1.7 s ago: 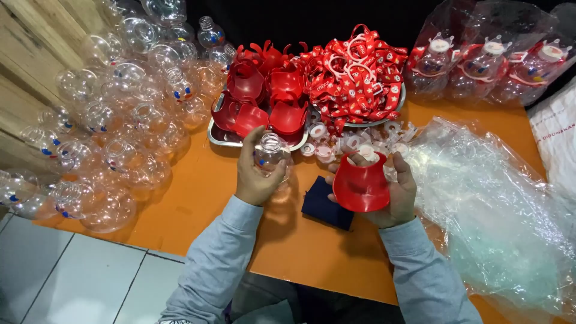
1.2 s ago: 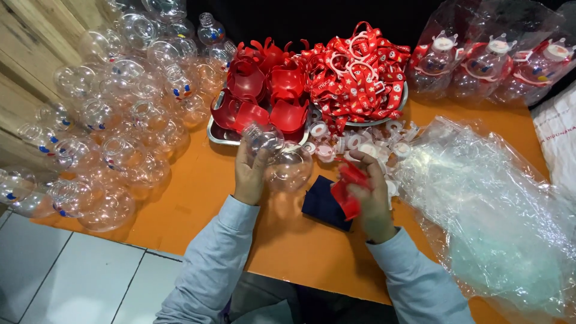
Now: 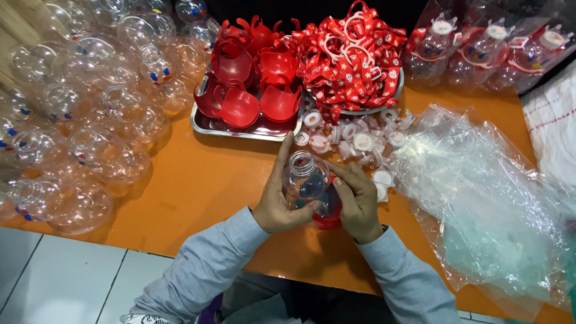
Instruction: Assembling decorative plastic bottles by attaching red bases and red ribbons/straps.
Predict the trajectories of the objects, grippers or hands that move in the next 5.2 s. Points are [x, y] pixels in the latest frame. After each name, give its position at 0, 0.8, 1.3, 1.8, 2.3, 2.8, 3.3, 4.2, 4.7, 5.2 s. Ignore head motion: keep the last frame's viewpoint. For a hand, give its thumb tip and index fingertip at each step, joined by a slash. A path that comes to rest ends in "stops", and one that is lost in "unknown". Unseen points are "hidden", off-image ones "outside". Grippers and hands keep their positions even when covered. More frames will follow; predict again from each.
clear plastic snowman bottle: [309, 183] [321, 197] [325, 199] [289, 164] [284, 161] [284, 161] [289, 168] [309, 181] [306, 161] [306, 154]
red plastic cape-shaped base: [328, 203] [337, 212] [338, 210] [306, 181] [305, 176] [307, 180] [305, 190] [320, 198] [320, 174] [307, 156]
left hand: [321, 205]/[289, 135] [328, 222]/[312, 149] [346, 228]/[315, 150] [296, 165]/[253, 123] [292, 161]/[253, 131] [291, 159]/[252, 132] [301, 169]/[268, 135] [310, 199]/[303, 152] [306, 194]/[275, 128] [321, 187]/[282, 132]
right hand: [341, 178]/[327, 163] [341, 179]/[334, 148] [352, 179]/[352, 149] [310, 184]/[325, 154] [281, 204]/[331, 152] [302, 200]/[324, 161] [319, 193]/[315, 162] [334, 178]/[318, 160] [305, 211]/[326, 141] [319, 186]/[329, 143]

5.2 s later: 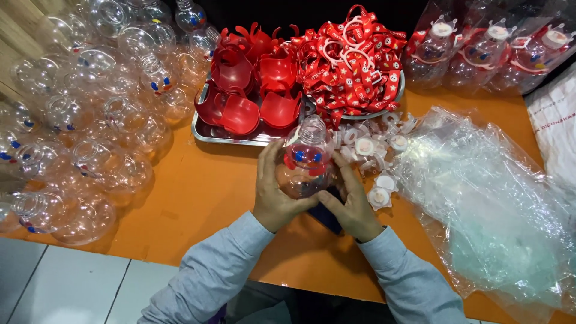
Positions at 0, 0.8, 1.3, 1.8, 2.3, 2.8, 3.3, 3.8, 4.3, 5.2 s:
clear plastic snowman bottle: [306, 162] [310, 163] [292, 170] [281, 169] [290, 173] [290, 173] [288, 170] stops
red plastic cape-shaped base: [307, 164] [309, 164] [292, 171] [281, 165] [291, 169] [290, 169] [288, 167] stops
left hand: [321, 195]/[281, 140] [316, 196]/[293, 148] [302, 196]/[280, 147] [299, 195]/[268, 151] [308, 202]/[280, 149] [307, 206]/[274, 147] [298, 197]/[262, 143] [289, 197]/[258, 146] [273, 114]/[285, 108] [267, 95]/[271, 88]
right hand: [319, 194]/[329, 150] [314, 188]/[328, 147] [296, 196]/[310, 155] [300, 196]/[304, 164] [305, 192]/[311, 160] [314, 183]/[322, 160] [364, 158]/[365, 157] [369, 187]/[369, 182] [347, 152]/[351, 147] [390, 27]/[384, 26]

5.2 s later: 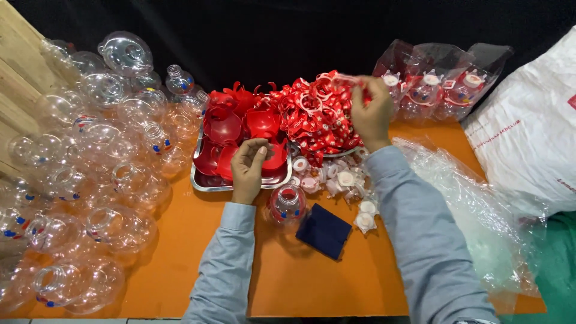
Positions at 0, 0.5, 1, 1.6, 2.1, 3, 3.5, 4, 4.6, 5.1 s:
red printed strap with pink ring: [344, 95] [368, 175] [379, 223] [386, 227] [393, 239] [398, 235] [402, 243] [390, 228] [402, 228] [406, 236]
left hand: [264, 147]/[267, 141] [353, 187]/[332, 137] [362, 200]/[374, 207] [364, 207]/[374, 215] [388, 250]/[375, 236] [358, 248]/[357, 228] [405, 251]/[406, 213] [386, 206]/[393, 205] [362, 196]/[367, 190] [364, 194]/[364, 184]
right hand: [355, 88]/[351, 87] [382, 152]/[375, 145] [393, 217]/[379, 196] [391, 229]/[384, 204] [421, 220]/[404, 217] [451, 204]/[451, 212] [403, 246]/[391, 228] [409, 231]/[430, 223] [524, 266]/[512, 276] [500, 280]/[437, 264]

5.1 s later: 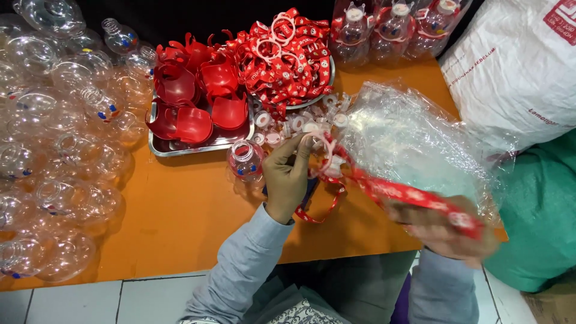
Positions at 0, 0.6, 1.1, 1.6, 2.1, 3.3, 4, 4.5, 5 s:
red printed strap with pink ring: [356, 180] [337, 172] [362, 171] [367, 173] [367, 172] [310, 165] [309, 165] [329, 157] [336, 163]
left hand: [309, 141]/[312, 131] [337, 151]/[347, 144] [335, 168]/[336, 161] [332, 174]/[334, 170] [320, 178]/[329, 184] [308, 153]/[310, 138] [301, 131]/[302, 135] [232, 146]/[232, 147] [227, 168]/[228, 167]
right hand: [444, 213]/[389, 204] [352, 179]/[367, 126] [370, 149]/[374, 155] [401, 135]/[396, 143] [410, 120]/[398, 135] [361, 178]/[349, 150] [354, 153]/[326, 169] [437, 140]/[433, 162] [447, 146]/[437, 162]

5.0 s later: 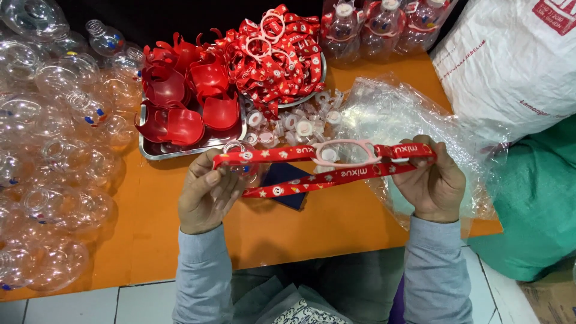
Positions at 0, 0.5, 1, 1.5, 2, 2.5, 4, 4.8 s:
red printed strap with pink ring: [328, 166] [311, 183] [310, 198] [349, 170] [370, 169] [356, 163] [347, 168] [357, 147]
left hand: [218, 173]/[219, 173] [221, 182]/[216, 181] [235, 189]/[236, 181] [269, 193]/[264, 191] [334, 185]/[331, 150] [326, 159]/[324, 140] [316, 188]/[320, 159] [297, 177]/[298, 176]
right hand: [440, 145]/[430, 161] [392, 164]/[387, 178] [364, 188]/[345, 188] [420, 138]/[408, 144] [384, 137]/[381, 149] [384, 130]/[378, 143] [396, 129]/[390, 147] [425, 103]/[408, 109]

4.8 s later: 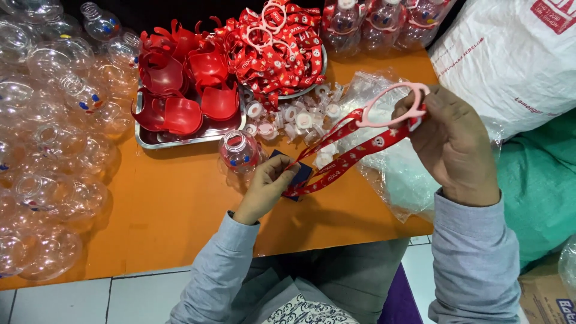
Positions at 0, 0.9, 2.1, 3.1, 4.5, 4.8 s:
red printed strap with pink ring: [358, 140] [334, 148] [350, 164] [355, 149] [354, 143] [334, 145]
left hand: [296, 169]/[298, 169] [345, 126]/[333, 106] [322, 151]/[320, 136] [336, 149]/[342, 146] [291, 148]/[298, 155] [284, 136]/[287, 145]
right hand: [428, 95]/[410, 101] [363, 140]/[351, 137] [388, 142]/[374, 132] [382, 122]/[371, 101] [428, 112]/[427, 97] [411, 128]/[406, 118]

